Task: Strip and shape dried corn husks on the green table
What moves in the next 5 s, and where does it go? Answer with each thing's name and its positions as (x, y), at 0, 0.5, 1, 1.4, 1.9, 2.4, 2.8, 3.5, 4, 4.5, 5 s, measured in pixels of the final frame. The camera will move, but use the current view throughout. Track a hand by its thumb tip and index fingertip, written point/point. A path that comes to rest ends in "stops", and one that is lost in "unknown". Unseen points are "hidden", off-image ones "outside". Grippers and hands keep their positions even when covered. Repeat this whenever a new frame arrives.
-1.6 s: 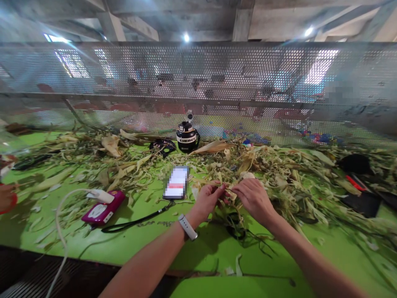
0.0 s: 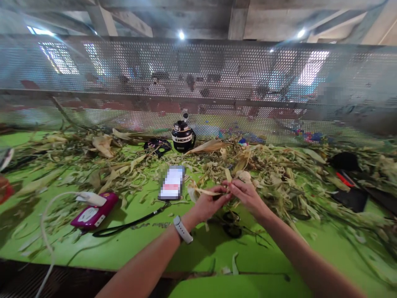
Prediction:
woven corn husk strips: (226, 190) (229, 190) (219, 180) (218, 181) (222, 186) (228, 191) (224, 188) (222, 185) (222, 185) (218, 183) (225, 187)
left hand: (232, 196)/(232, 197) (230, 194)/(230, 200) (210, 176)/(212, 176) (204, 171)/(213, 171) (223, 193)/(222, 182) (224, 198)/(227, 188) (221, 185)/(222, 181) (218, 186)/(220, 177) (221, 185)/(218, 178) (213, 180)/(211, 177) (223, 188)/(223, 183)
right hand: (230, 185)/(224, 188) (233, 183)/(229, 188) (231, 183)/(228, 180) (232, 186)/(231, 190) (226, 191)/(225, 182) (231, 183)/(232, 190) (230, 186)/(229, 186) (227, 191)/(226, 194) (227, 195)/(223, 196) (222, 200)/(219, 202) (231, 188)/(227, 189)

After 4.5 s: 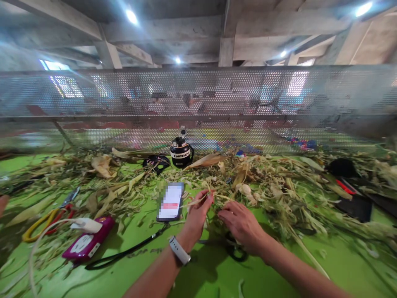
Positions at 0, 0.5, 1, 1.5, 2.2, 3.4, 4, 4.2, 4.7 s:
woven corn husk strips: (218, 199) (225, 203) (226, 205) (224, 203) (227, 206) (229, 203) (220, 204) stops
left hand: (212, 196)/(211, 193) (223, 205)/(222, 198) (228, 211)/(227, 204) (221, 202)/(219, 197) (226, 213)/(229, 206) (229, 209)/(227, 202) (220, 201)/(215, 197) (222, 201)/(217, 197) (221, 203)/(219, 201)
right hand: (223, 217)/(220, 219) (231, 203)/(227, 204) (230, 205)/(227, 207) (233, 206)/(227, 191) (230, 207)/(225, 206) (232, 200)/(233, 204) (226, 210)/(223, 210) (227, 211)/(223, 209) (227, 210)/(223, 213)

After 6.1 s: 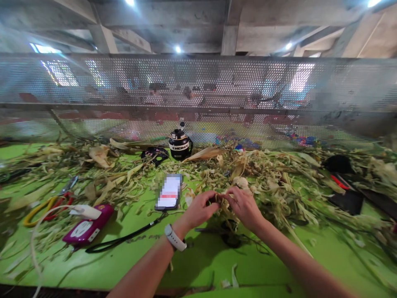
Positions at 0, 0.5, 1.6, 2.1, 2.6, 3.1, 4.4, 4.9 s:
woven corn husk strips: (221, 199) (223, 198) (221, 202) (219, 206) (227, 209) (233, 215) (221, 200) (221, 193)
left hand: (223, 205)/(224, 204) (221, 197)/(218, 199) (223, 204)/(217, 197) (221, 208)/(213, 180) (231, 217)/(227, 221) (239, 221)/(238, 231) (221, 192)/(217, 198) (218, 189)/(219, 185)
right hand: (225, 195)/(225, 197) (234, 192)/(229, 180) (225, 203)/(221, 197) (221, 204)/(221, 206) (223, 198)/(225, 201) (221, 200)/(220, 202) (228, 196)/(236, 207) (232, 193)/(233, 195)

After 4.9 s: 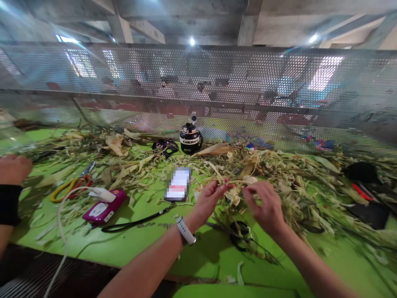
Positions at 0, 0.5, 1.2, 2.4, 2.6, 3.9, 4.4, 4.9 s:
woven corn husk strips: (231, 190) (227, 191) (235, 198) (238, 203) (238, 204) (236, 199) (232, 194) (232, 196)
left hand: (228, 186)/(230, 182) (230, 186)/(232, 183) (237, 199)/(238, 208) (236, 199)/(236, 207) (239, 203)/(237, 209) (235, 197)/(231, 203) (230, 191)/(230, 187) (231, 192)/(230, 189)
right hand: (242, 191)/(243, 194) (224, 211)/(231, 220) (240, 192)/(235, 192) (243, 193)/(244, 209) (242, 197)/(244, 203) (241, 189)/(243, 204) (245, 185)/(243, 195) (239, 192)/(235, 198)

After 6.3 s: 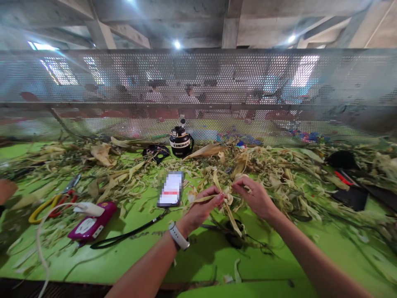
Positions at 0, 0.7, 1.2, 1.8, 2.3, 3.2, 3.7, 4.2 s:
woven corn husk strips: (226, 198) (229, 202) (227, 197) (222, 192) (224, 195) (226, 202) (229, 206) (224, 195)
left hand: (224, 196)/(222, 202) (233, 213)/(227, 211) (231, 209)/(227, 205) (224, 199)/(226, 199) (221, 195)/(225, 197) (228, 209)/(228, 215) (233, 217)/(233, 222) (220, 199)/(225, 195)
right hand: (234, 185)/(234, 190) (229, 189)/(229, 197) (239, 179)/(245, 190) (218, 205)/(224, 220) (221, 204)/(226, 218) (230, 188)/(234, 198) (231, 190)/(230, 194) (240, 178)/(232, 189)

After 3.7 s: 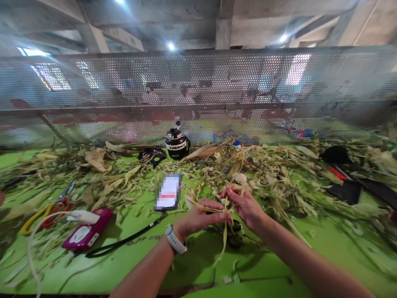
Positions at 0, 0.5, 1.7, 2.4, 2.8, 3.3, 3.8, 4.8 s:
woven corn husk strips: (225, 206) (221, 196) (217, 194) (214, 193) (221, 196) (220, 191) (222, 194) (218, 192)
left hand: (229, 217)/(231, 222) (217, 199)/(222, 195) (216, 191)/(222, 189) (212, 186)/(211, 189) (225, 203)/(223, 199) (215, 190)/(215, 184) (223, 199)/(218, 189) (216, 192)/(213, 186)
right hand: (227, 190)/(226, 195) (235, 178)/(228, 189) (218, 195)/(219, 204) (221, 197)/(221, 198) (225, 194)/(225, 196) (227, 191)/(226, 195) (226, 191)/(225, 194) (225, 196)/(221, 195)

